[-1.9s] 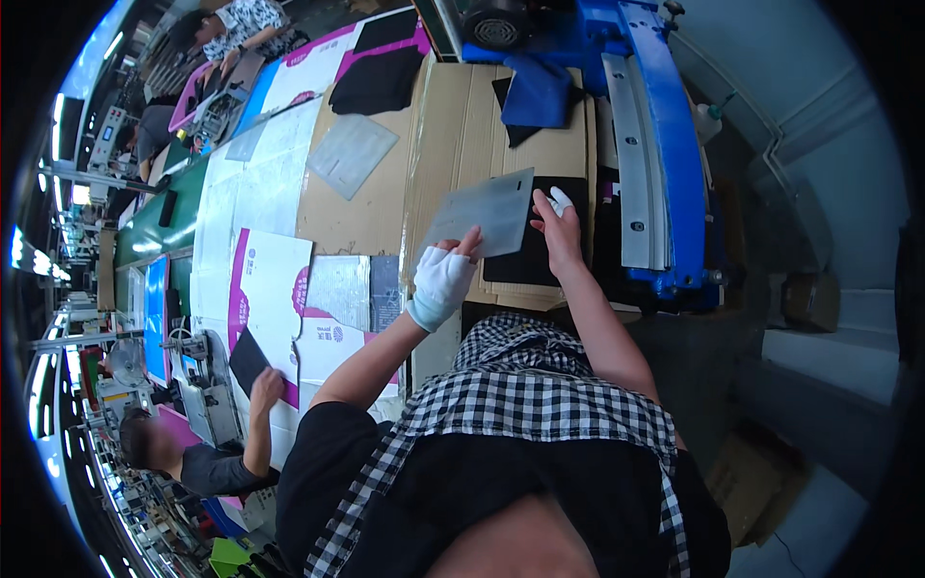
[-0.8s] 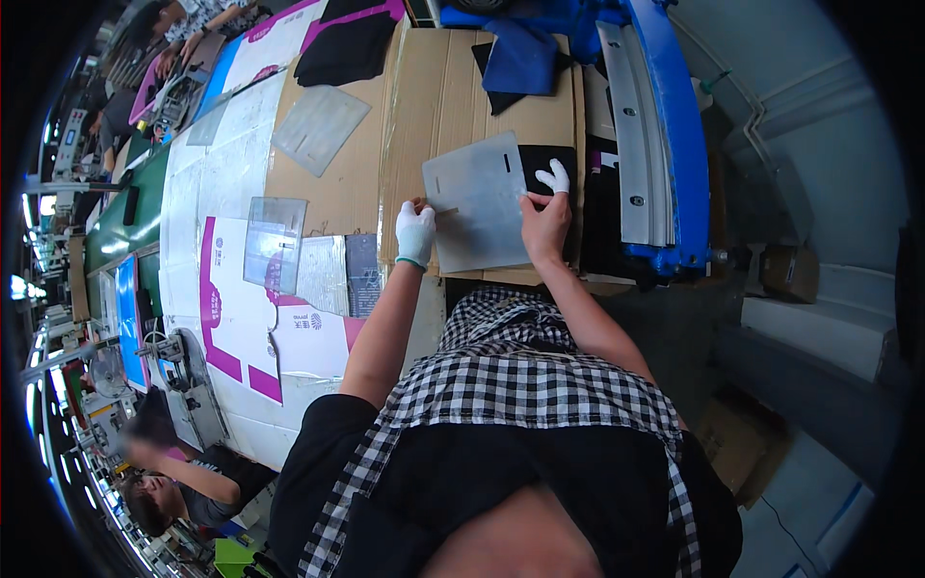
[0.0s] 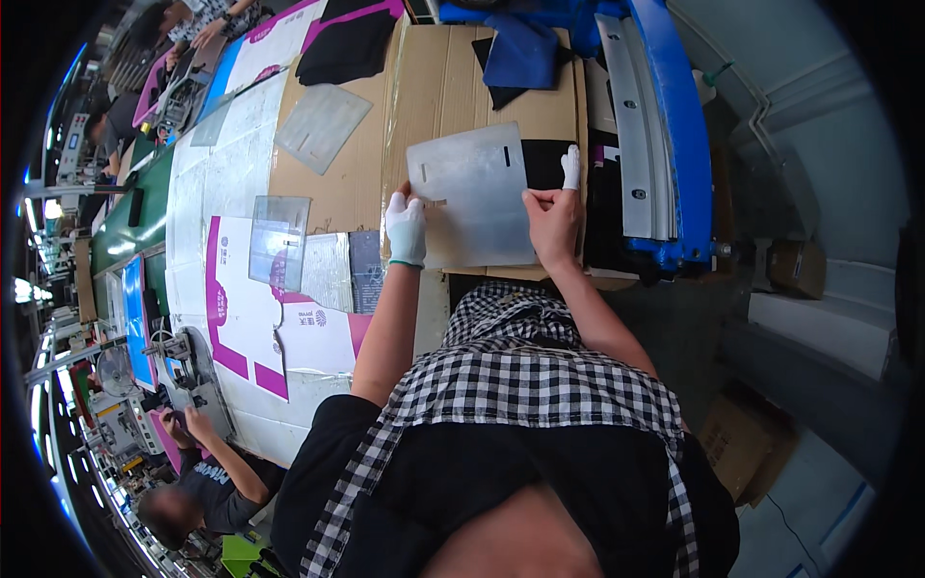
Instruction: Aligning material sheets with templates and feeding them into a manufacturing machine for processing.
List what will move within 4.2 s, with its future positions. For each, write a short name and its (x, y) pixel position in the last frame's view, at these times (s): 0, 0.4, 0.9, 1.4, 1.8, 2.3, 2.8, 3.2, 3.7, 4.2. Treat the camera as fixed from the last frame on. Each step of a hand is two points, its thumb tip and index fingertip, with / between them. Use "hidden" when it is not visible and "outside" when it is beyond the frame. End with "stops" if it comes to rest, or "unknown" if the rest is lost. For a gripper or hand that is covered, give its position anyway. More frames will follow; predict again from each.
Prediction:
frosted slotted plastic template: (471, 198) (484, 208) (515, 205) (536, 206) (526, 199) stops
left hand: (415, 200)/(410, 187) (429, 209)/(416, 187) (457, 204)/(449, 184) (488, 205)/(481, 185) (479, 198)/(470, 179) (480, 189)/(471, 173) (482, 188)/(473, 172) (484, 190)/(475, 175) (491, 195)/(478, 175) (475, 198)/(476, 169)
right hand: (528, 202)/(566, 164) (546, 212)/(581, 179) (554, 219)/(589, 187) (566, 226)/(595, 196) (553, 219)/(577, 187) (554, 208)/(577, 178) (556, 208)/(577, 179) (557, 208)/(576, 182) (558, 208)/(575, 185) (557, 214)/(570, 190)

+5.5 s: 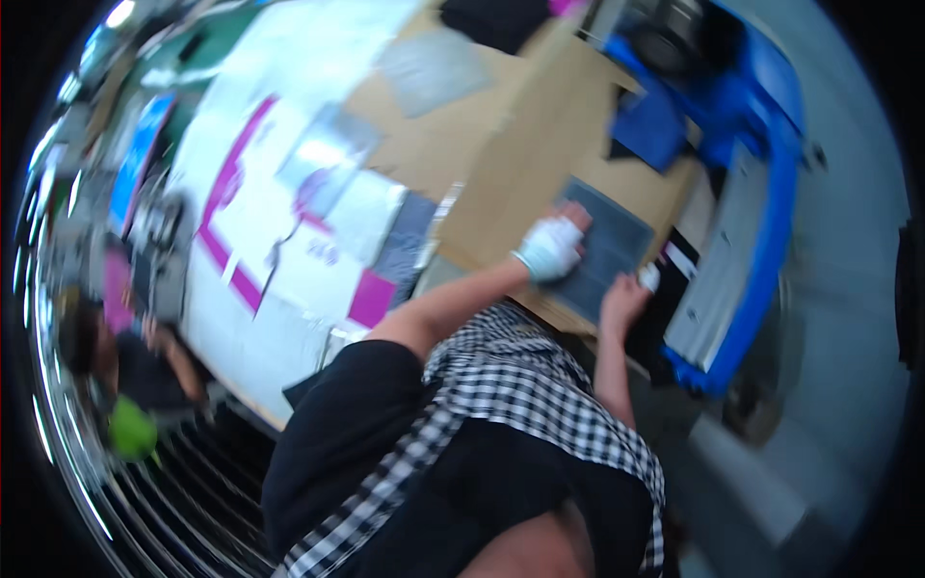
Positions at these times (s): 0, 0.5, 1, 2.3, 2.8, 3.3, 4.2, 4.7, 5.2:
frosted slotted plastic template: (598, 249) (594, 239) (611, 221) (646, 276) (657, 251) (676, 248) (802, 251) (809, 301) (813, 363)
black fabric sheet: hidden hidden (610, 222) (641, 271) (654, 249) (675, 247) (805, 255) (797, 279) (804, 338)
left hand: (578, 244)/(583, 212) (565, 228)/(550, 195) (524, 153)/(513, 148) (617, 156)/(621, 145) (592, 154)/(601, 149) (599, 180)/(601, 174) (629, 50)/(668, 112) (735, 200)/(754, 209) (776, 289)/(786, 292)
right hand: (626, 276)/(641, 269) (633, 214)/(630, 217) (674, 229)/(665, 220) (737, 301)/(757, 274) (742, 287)/(764, 270) (762, 299)/(785, 292) (785, 336)/(845, 359) (751, 374)/(794, 388) (741, 421)/(760, 432)

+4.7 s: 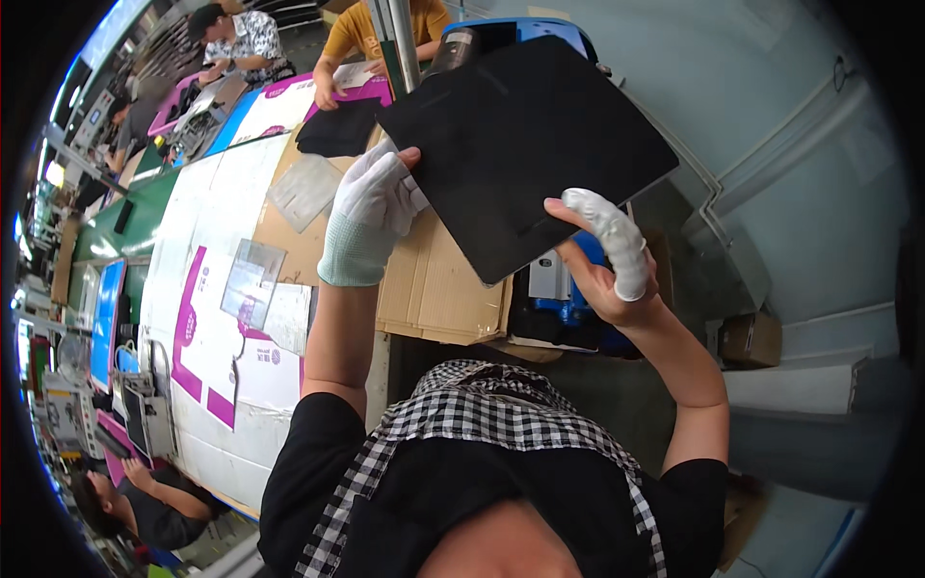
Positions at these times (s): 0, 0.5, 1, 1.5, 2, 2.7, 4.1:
frosted slotted plastic template: (526, 152) (602, 187) (584, 203) (765, 172) (685, 210) (563, 207) (636, 209)
black fabric sheet: (526, 152) (602, 187) (584, 203) (765, 172) (685, 210) (563, 207) (636, 209)
left hand: (404, 147)/(424, 142) (495, 170)/(508, 165) (496, 163)/(505, 149) (564, 125)/(581, 148) (480, 173)/(501, 186) (509, 171)/(503, 190) (510, 125)/(519, 152)
right hand: (563, 249)/(575, 215) (615, 301)/(620, 288) (758, 270)/(806, 227) (791, 237)/(788, 209) (735, 211)/(712, 209) (642, 198)/(625, 199) (689, 204)/(671, 194)

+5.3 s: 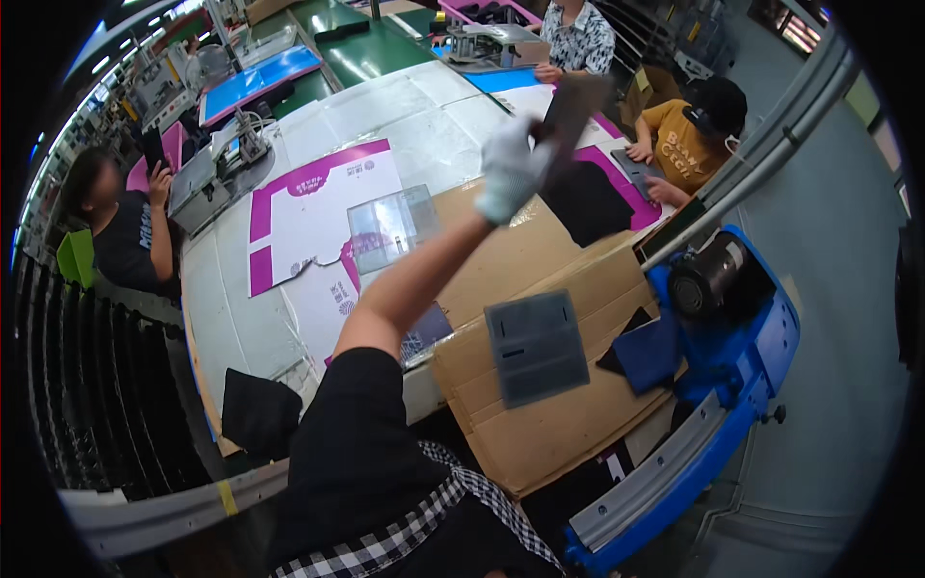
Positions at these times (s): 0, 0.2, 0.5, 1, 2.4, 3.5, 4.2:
frosted slotted plastic template: (571, 127) (500, 68) (480, 77) hidden hidden hidden hidden
black fabric sheet: (571, 127) (500, 68) (480, 77) hidden hidden hidden hidden
clear plastic template: (393, 228) (393, 228) (394, 221) (502, 169) (502, 169) hidden hidden
gray taped template with black sheet: hidden hidden hidden (561, 284) (552, 332) (746, 523) (681, 499)
left hand: (560, 132)/(545, 130) (517, 93)/(496, 90) (363, 204)/(348, 210) (425, 229)/(441, 239) (521, 303)/(512, 294) (717, 523)/(720, 503) (639, 398)/(636, 412)
right hand: (640, 557)/(631, 553) (645, 557)/(638, 555) (648, 575)/(643, 574) outside (654, 557)/(668, 550) (745, 570)/(750, 547) (711, 543)/(712, 524)

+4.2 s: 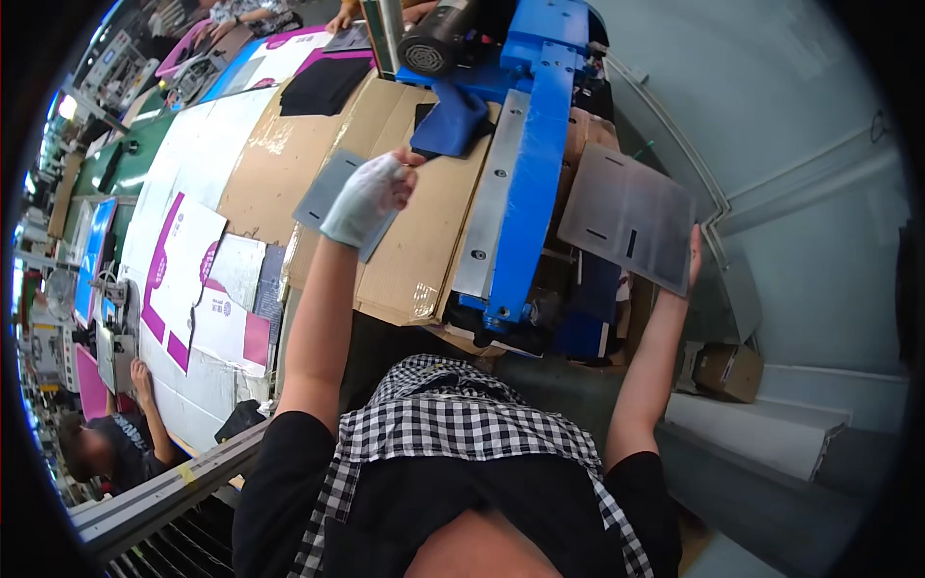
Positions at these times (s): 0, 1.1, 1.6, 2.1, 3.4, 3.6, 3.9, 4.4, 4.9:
gray taped template with black sheet: (630, 218) (412, 133) (666, 170) (588, 212) (154, 282) stops
dark striped template with black sheet: hidden hidden hidden hidden (361, 190) (361, 190) (371, 188) (366, 121) (654, 176)
left hand: (403, 147)/(424, 161) (347, 110)/(362, 122) (577, 86)/(568, 109) (456, 128)/(470, 150) (205, 217)/(199, 218) (300, 171)/(305, 176) (331, 158)/(329, 162) (305, 105)/(317, 99) (616, 105)/(600, 97)
right hand: (695, 229)/(676, 210) (660, 202)/(637, 191) (740, 220)/(720, 192) (646, 221)/(622, 210) (687, 283)/(668, 274) (694, 300)/(676, 294) (703, 310)/(687, 303) (708, 242)/(698, 224) (735, 218)/(714, 191)

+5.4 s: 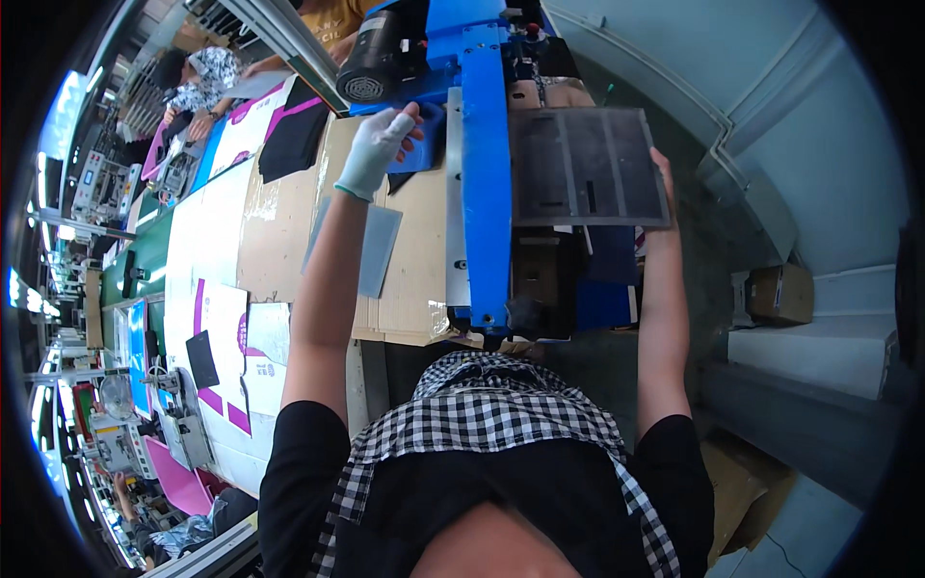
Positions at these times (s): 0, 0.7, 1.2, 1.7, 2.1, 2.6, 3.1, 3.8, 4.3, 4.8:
gray slotted template with black sheet: (370, 247) (370, 247) (370, 247) (370, 247) (370, 247) (370, 247) (370, 247) (315, 263) (262, 260) (633, 127)
dark striped template with black sheet: (585, 168) (436, 181) (464, 113) (612, 148) (536, 169) (445, 166) (312, 163) (208, 174) stops
left hand: (419, 103)/(424, 125) (387, 163)/(403, 176) (358, 101)/(381, 101) (404, 106)/(428, 122) (426, 145)/(435, 166) (389, 161)/(404, 168) (183, 171)/(176, 178) (327, 249)/(323, 259) (289, 209)/(298, 217) (536, 116)/(528, 115)
right hand: (657, 152)/(631, 143) (602, 139)/(590, 147) (613, 101)/(567, 105) (685, 154)/(663, 140) (627, 160)/(586, 162) (655, 195)/(631, 189) (683, 224)/(665, 216) (685, 216)/(667, 209) (672, 159)/(648, 154) (732, 154)/(702, 132)

